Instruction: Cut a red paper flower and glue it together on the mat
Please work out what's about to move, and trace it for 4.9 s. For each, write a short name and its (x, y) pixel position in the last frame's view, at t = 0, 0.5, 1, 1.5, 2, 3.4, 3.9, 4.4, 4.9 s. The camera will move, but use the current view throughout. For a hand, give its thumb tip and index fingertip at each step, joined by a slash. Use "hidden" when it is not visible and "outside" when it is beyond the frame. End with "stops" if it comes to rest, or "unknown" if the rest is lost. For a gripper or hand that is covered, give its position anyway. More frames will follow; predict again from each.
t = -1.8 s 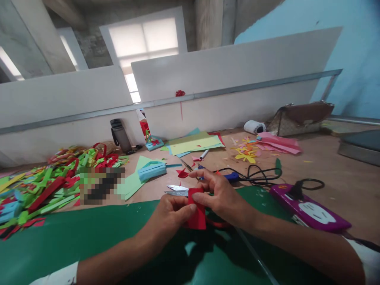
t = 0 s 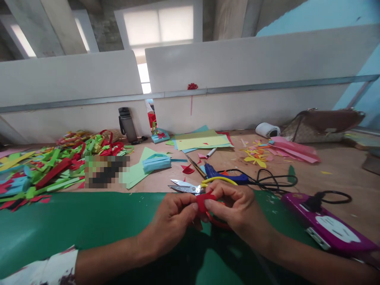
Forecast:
left hand: (203, 204)/(209, 220) (205, 202)/(208, 217) (204, 203)/(208, 218) (204, 202)/(206, 215) (199, 201)/(199, 216) (198, 202)/(202, 199) (194, 201)/(201, 209) (200, 205)/(203, 209) (200, 210)/(206, 213)
right hand: (207, 201)/(213, 214) (207, 202)/(212, 215) (207, 202)/(211, 213) (206, 203)/(211, 213) (203, 200)/(205, 208) (207, 197)/(206, 203) (207, 198)/(204, 208) stops

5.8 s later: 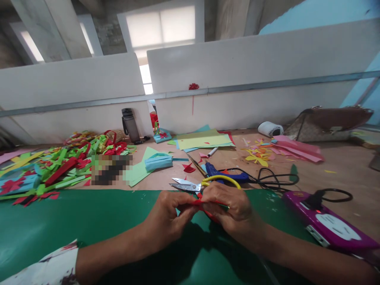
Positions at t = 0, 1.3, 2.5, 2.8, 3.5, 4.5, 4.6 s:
left hand: (198, 208)/(203, 211) (201, 204)/(200, 209) (203, 206)/(201, 213) (204, 210)/(201, 220) (197, 206)/(195, 212) (190, 199)/(192, 209) (193, 198)/(195, 206)

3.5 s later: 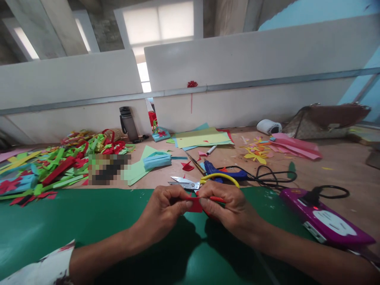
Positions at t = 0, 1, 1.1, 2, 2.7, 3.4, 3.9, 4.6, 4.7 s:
small red paper piece: (196, 204) (198, 203) (198, 203) (189, 197) (195, 197) (199, 208) (200, 210) (197, 204) (197, 205)
left hand: (195, 204)/(193, 211) (188, 197)/(190, 208) (191, 196)/(193, 204) (188, 190)/(185, 208) (200, 202)/(198, 217) (205, 211)/(201, 228) (203, 214)/(201, 230) (199, 212)/(200, 225) (199, 212)/(199, 225)

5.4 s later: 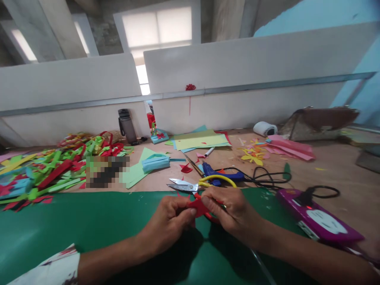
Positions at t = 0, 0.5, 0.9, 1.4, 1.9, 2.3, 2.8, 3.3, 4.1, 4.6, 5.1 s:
small red paper piece: (199, 207) (210, 215) (197, 190) (187, 187) (173, 178) (164, 170) (163, 170) (165, 169) (166, 170) (165, 171) (176, 179)
scissors with red and yellow handles: (201, 190) (201, 190) (201, 190) (200, 190) (205, 179) (199, 190) (195, 197) (194, 199) (194, 199) (194, 200) (207, 195)
left hand: (198, 211)/(197, 226) (211, 217)/(205, 235) (202, 193)/(200, 207) (193, 190)/(191, 200) (175, 183)/(171, 191) (167, 175)/(164, 183) (166, 175)/(164, 183) (168, 174)/(170, 176) (169, 174)/(173, 177) (170, 175)/(172, 178) (176, 185)/(179, 188)
right hand: (203, 200)/(207, 216) (213, 203)/(219, 217) (245, 183)/(245, 194) (214, 206)/(199, 189) (205, 185)/(203, 172) (193, 203)/(182, 184) (194, 212)/(180, 198) (190, 216)/(177, 198) (190, 212)/(178, 198) (190, 214)/(178, 198) (189, 211)/(189, 188)

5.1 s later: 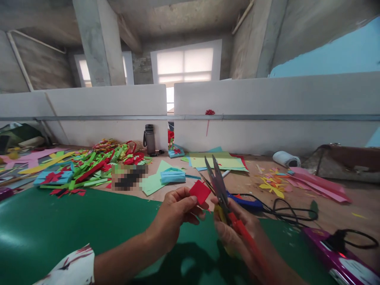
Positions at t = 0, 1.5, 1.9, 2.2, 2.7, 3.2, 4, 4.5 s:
small red paper piece: (199, 192) (213, 214) (215, 216) (216, 217) (216, 218) (216, 219) stops
scissors with red and yellow handles: (227, 211) (238, 213) (239, 212) (239, 213) (239, 214) (238, 214) (237, 214) (232, 213)
left hand: (199, 198)/(201, 201) (211, 215)/(206, 219) (211, 209)/(211, 221) (211, 210)/(213, 221) (215, 214)/(214, 220) (213, 213)/(214, 216) (213, 213)/(211, 225) (216, 223)/(216, 222)
right hand: (213, 221)/(210, 203) (221, 216)/(219, 197) (221, 216)/(219, 197) (220, 219)/(218, 197) (221, 219)/(219, 197) (221, 220)/(218, 198) (222, 221)/(218, 198) (220, 222)/(210, 200)

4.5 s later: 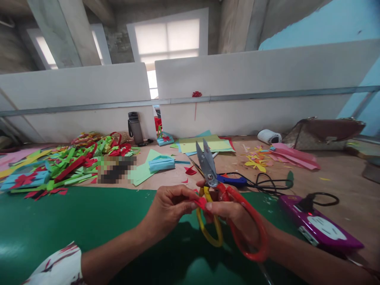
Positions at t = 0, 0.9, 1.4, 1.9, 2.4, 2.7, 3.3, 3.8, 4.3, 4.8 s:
small red paper piece: (201, 203) (201, 202) (189, 188) (173, 169) (176, 170) (176, 170) (177, 171) stops
scissors with red and yellow handles: (218, 192) (223, 194) (220, 193) (213, 197) (204, 200) stops
left hand: (201, 205)/(201, 204) (204, 203)/(201, 212) (191, 187)/(189, 197) (174, 168)/(171, 174) (175, 169)/(174, 176) (176, 169)/(176, 175) (176, 170)/(176, 175) (176, 171)/(177, 176) stops
right hand: (206, 203)/(197, 183) (207, 200)/(205, 181) (203, 198)/(200, 179) unknown

